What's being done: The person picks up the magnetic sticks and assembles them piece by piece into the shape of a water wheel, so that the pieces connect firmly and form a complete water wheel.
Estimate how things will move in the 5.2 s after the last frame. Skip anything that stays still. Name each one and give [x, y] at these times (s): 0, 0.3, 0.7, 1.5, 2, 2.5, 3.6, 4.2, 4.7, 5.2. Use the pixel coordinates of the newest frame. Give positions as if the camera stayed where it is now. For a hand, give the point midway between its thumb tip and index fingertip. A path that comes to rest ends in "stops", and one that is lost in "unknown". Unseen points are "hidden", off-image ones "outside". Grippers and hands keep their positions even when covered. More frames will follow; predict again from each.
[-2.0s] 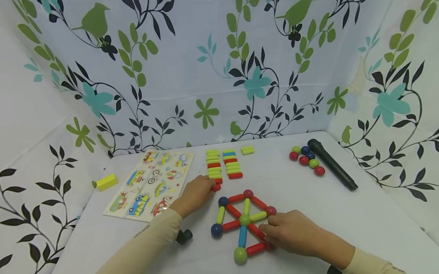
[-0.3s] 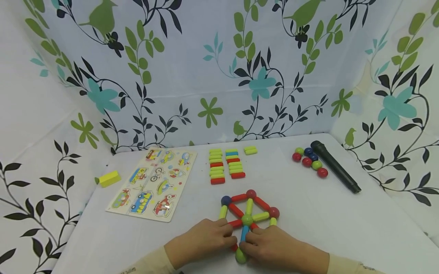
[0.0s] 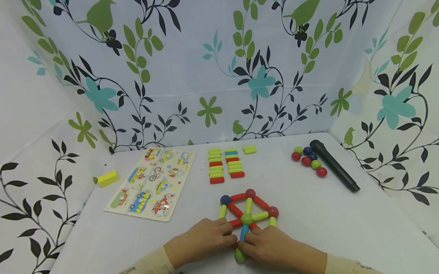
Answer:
hexagonal magnetic wheel frame: [247, 219] [247, 219] [246, 219] [245, 217] [243, 215] [245, 215] [241, 213] stops
red magnetic stick: hidden hidden hidden hidden hidden [221, 221] [221, 200] stops
left hand: [229, 244] [228, 244] [229, 243] [229, 242] [224, 240] [213, 221] [210, 202] [216, 206] [214, 210] [211, 213]
right hand: [238, 256] [237, 255] [236, 254] [234, 249] [253, 212] [263, 227] [248, 243] [254, 228] [261, 163] [249, 152]

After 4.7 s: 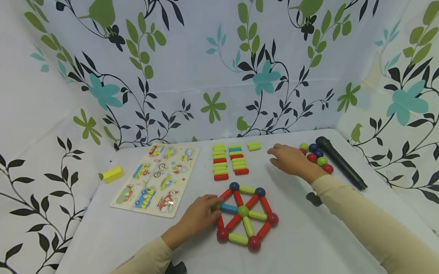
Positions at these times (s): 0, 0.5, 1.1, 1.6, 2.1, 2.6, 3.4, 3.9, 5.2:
yellow magnetic stick: [255, 148] [253, 149] [252, 149] [254, 154] [248, 180] [242, 206] stops
red magnetic ball: [328, 169] [328, 169] [328, 169] [328, 169] [328, 169] [328, 169] [320, 165] [315, 162] [244, 197]
left hand: [219, 207] [215, 210] [217, 230] [221, 236] stops
right hand: [265, 160] [253, 149] [254, 151] [253, 155] [243, 180] [237, 207] unknown

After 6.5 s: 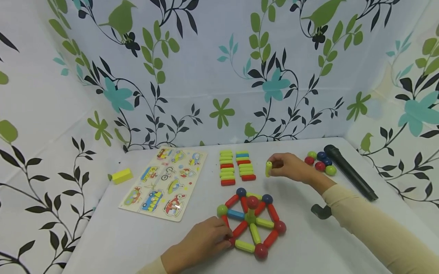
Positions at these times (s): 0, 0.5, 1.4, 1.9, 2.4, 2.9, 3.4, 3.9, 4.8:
yellow magnetic stick: [268, 168] [268, 191] stops
red magnetic stick: [248, 177] [248, 177] [247, 179] [253, 177] [263, 186] [261, 191] stops
green magnetic ball: [331, 170] [331, 170] [331, 170] [331, 170] [331, 170] [331, 170] [326, 168] [321, 166] [270, 182]
right hand: [263, 168] [264, 192] [248, 182] [251, 179] [261, 186] [270, 173] [321, 167] [307, 166] [265, 183]

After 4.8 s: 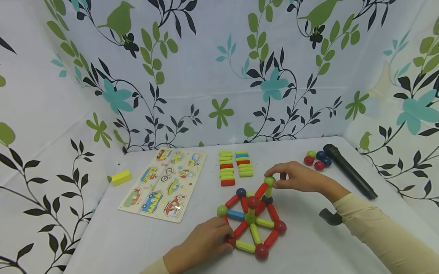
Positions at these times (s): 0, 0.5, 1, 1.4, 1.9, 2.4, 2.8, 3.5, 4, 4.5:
yellow magnetic stick: [246, 174] [246, 174] [246, 174] [246, 174] [248, 178] [264, 169] [286, 179] [283, 220] stops
right hand: [264, 182] [260, 183] [260, 173] [249, 172] [247, 180] [259, 171] [279, 179] [276, 219] [279, 193] [244, 172]

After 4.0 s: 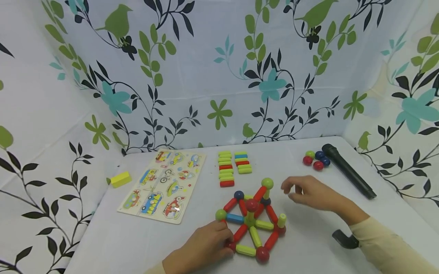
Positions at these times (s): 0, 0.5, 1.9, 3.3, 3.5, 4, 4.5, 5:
yellow magnetic stick: [245, 171] [244, 171] [265, 207] stops
red magnetic ball: [318, 165] [318, 165] [318, 165] [304, 171] [295, 193] [285, 211] stops
right hand: [278, 193] [243, 172] [263, 212] [296, 173] [287, 194] [277, 215] [276, 217] [271, 212]

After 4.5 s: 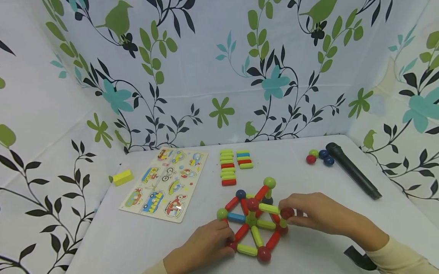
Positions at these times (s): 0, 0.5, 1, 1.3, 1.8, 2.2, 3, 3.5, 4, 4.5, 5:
yellow magnetic stick: [246, 166] [246, 166] [246, 166] [246, 166] [246, 166] [246, 166] [245, 171] [266, 170] [280, 195] [275, 195] [276, 195]
right hand: [278, 218] [273, 212] [268, 214] [277, 194] [306, 158] [282, 160] [246, 173] [265, 173] [275, 196] [271, 194] [274, 192]

